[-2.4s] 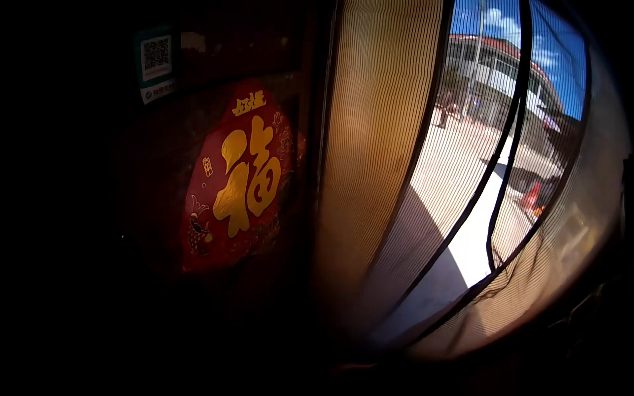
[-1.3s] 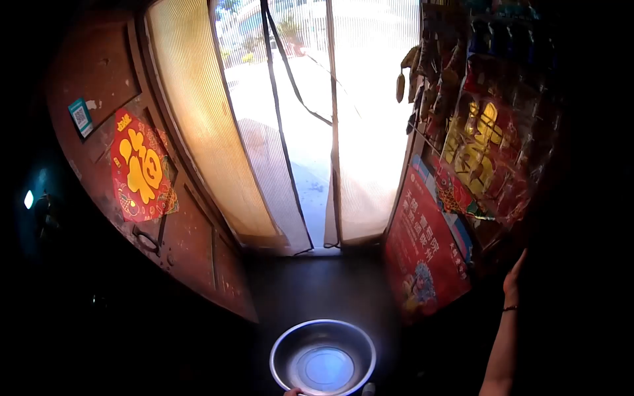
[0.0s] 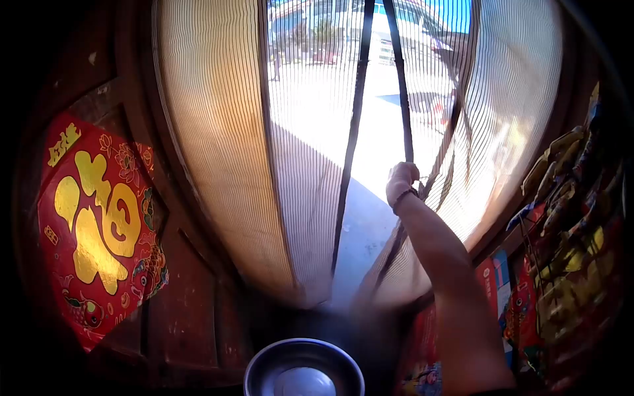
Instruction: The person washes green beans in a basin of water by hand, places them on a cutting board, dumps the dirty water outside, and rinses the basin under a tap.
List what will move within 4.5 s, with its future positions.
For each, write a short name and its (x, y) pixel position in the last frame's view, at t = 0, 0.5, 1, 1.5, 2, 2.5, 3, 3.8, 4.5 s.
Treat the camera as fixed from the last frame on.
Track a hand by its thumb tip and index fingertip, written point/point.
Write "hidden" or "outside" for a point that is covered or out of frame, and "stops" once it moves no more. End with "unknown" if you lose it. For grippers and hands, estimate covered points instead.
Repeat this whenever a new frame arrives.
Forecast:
stainless steel basin: hidden outside outside outside (464, 378) (480, 359) (496, 359) stops
wooden door with hanging snack packets: (525, 287) (525, 287) (519, 310) (427, 249) (392, 271) stops

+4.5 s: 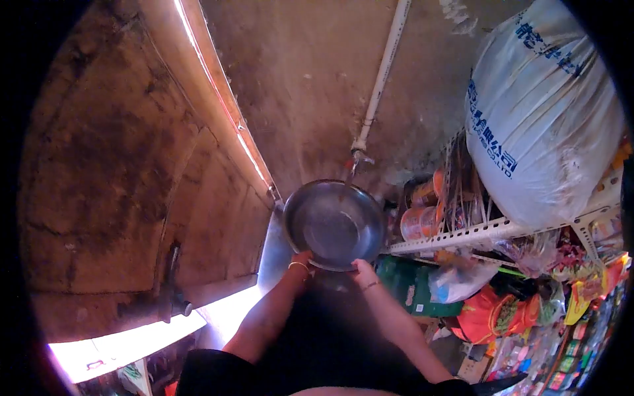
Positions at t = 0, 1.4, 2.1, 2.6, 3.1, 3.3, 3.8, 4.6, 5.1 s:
stainless steel basin: (333, 225) (336, 228) (331, 225) (327, 222) (320, 228) (321, 231) (329, 227) (329, 223) (325, 221)
left hand: (310, 252)/(311, 251) (311, 254)/(311, 254) (308, 267)/(309, 259) (303, 251)/(303, 247) (294, 260)/(292, 257) (295, 265)/(293, 261) (304, 261)/(299, 255) stops
right hand: (352, 261)/(352, 259) (353, 263)/(354, 260) (351, 261)/(350, 259) (348, 257)/(347, 256) (358, 191)/(365, 189) (349, 192)/(348, 191) (366, 185)/(364, 185) (366, 179)/(366, 182) (353, 182)/(355, 184)

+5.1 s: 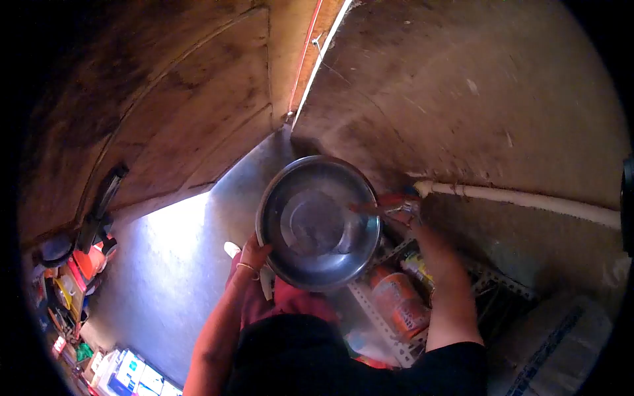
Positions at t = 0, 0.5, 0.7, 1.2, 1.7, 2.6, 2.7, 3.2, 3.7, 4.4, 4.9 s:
stainless steel basin: (318, 224) (310, 225) (309, 223) (307, 223) (305, 222) (293, 226) (292, 225) (286, 223) (266, 211) (158, 280) (104, 317)
left hand: (270, 246)/(268, 230) (269, 248)/(264, 230) (270, 248)/(263, 231) (272, 247)/(266, 230) (271, 248)/(265, 233) (269, 248)/(263, 229) (269, 248)/(262, 229) (264, 243)/(260, 229) (258, 240)/(252, 224) (173, 269)/(174, 257) (124, 319)/(121, 312)
right hand: (378, 207)/(377, 205) (363, 211)/(365, 208) (361, 212)/(364, 208) (358, 212)/(363, 207) (356, 212)/(361, 207) (347, 213)/(355, 211) (344, 213)/(354, 212) (356, 210)/(361, 215) (354, 205)/(361, 207) (254, 238)/(253, 237) (135, 255)/(137, 252)

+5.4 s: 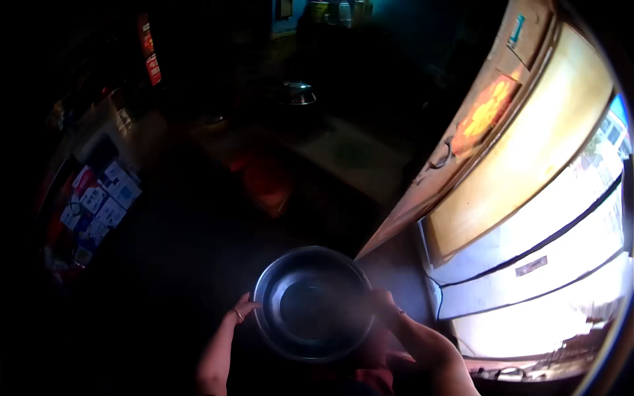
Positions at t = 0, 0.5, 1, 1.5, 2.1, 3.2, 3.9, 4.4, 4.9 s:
stainless steel basin: (314, 304) (289, 220) (257, 162) (257, 158) (208, 94) hidden hidden hidden hidden
translucent door curtain with black strips: hidden hidden hidden hidden hidden (157, 37) (157, 37) (157, 37) (182, 26)
left hand: (260, 305)/(256, 295) (248, 255)/(243, 253) (237, 191)/(236, 191) (242, 176)/(240, 177) (188, 175)/(189, 178) (125, 150)/(127, 153) (136, 96)/(136, 97) (141, 83)/(140, 85) (177, 40)/(177, 37)
right hand: (367, 300)/(367, 300) (334, 223)/(335, 224) (299, 169)/(299, 171) (295, 173)/(297, 172) (201, 97)/(201, 101) (124, 70)/(124, 72) (139, 79)/(140, 80) (150, 65)/(152, 66) (167, 53)/(169, 53)

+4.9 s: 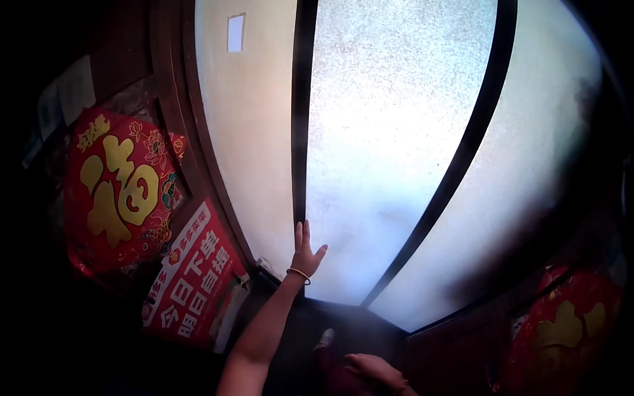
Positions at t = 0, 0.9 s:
translucent door curtain with black strips: (386, 163) (468, 183)
left hand: (326, 249)/(305, 223) (417, 146)/(421, 127)
right hand: (348, 369)/(349, 359) (384, 149)/(385, 146)

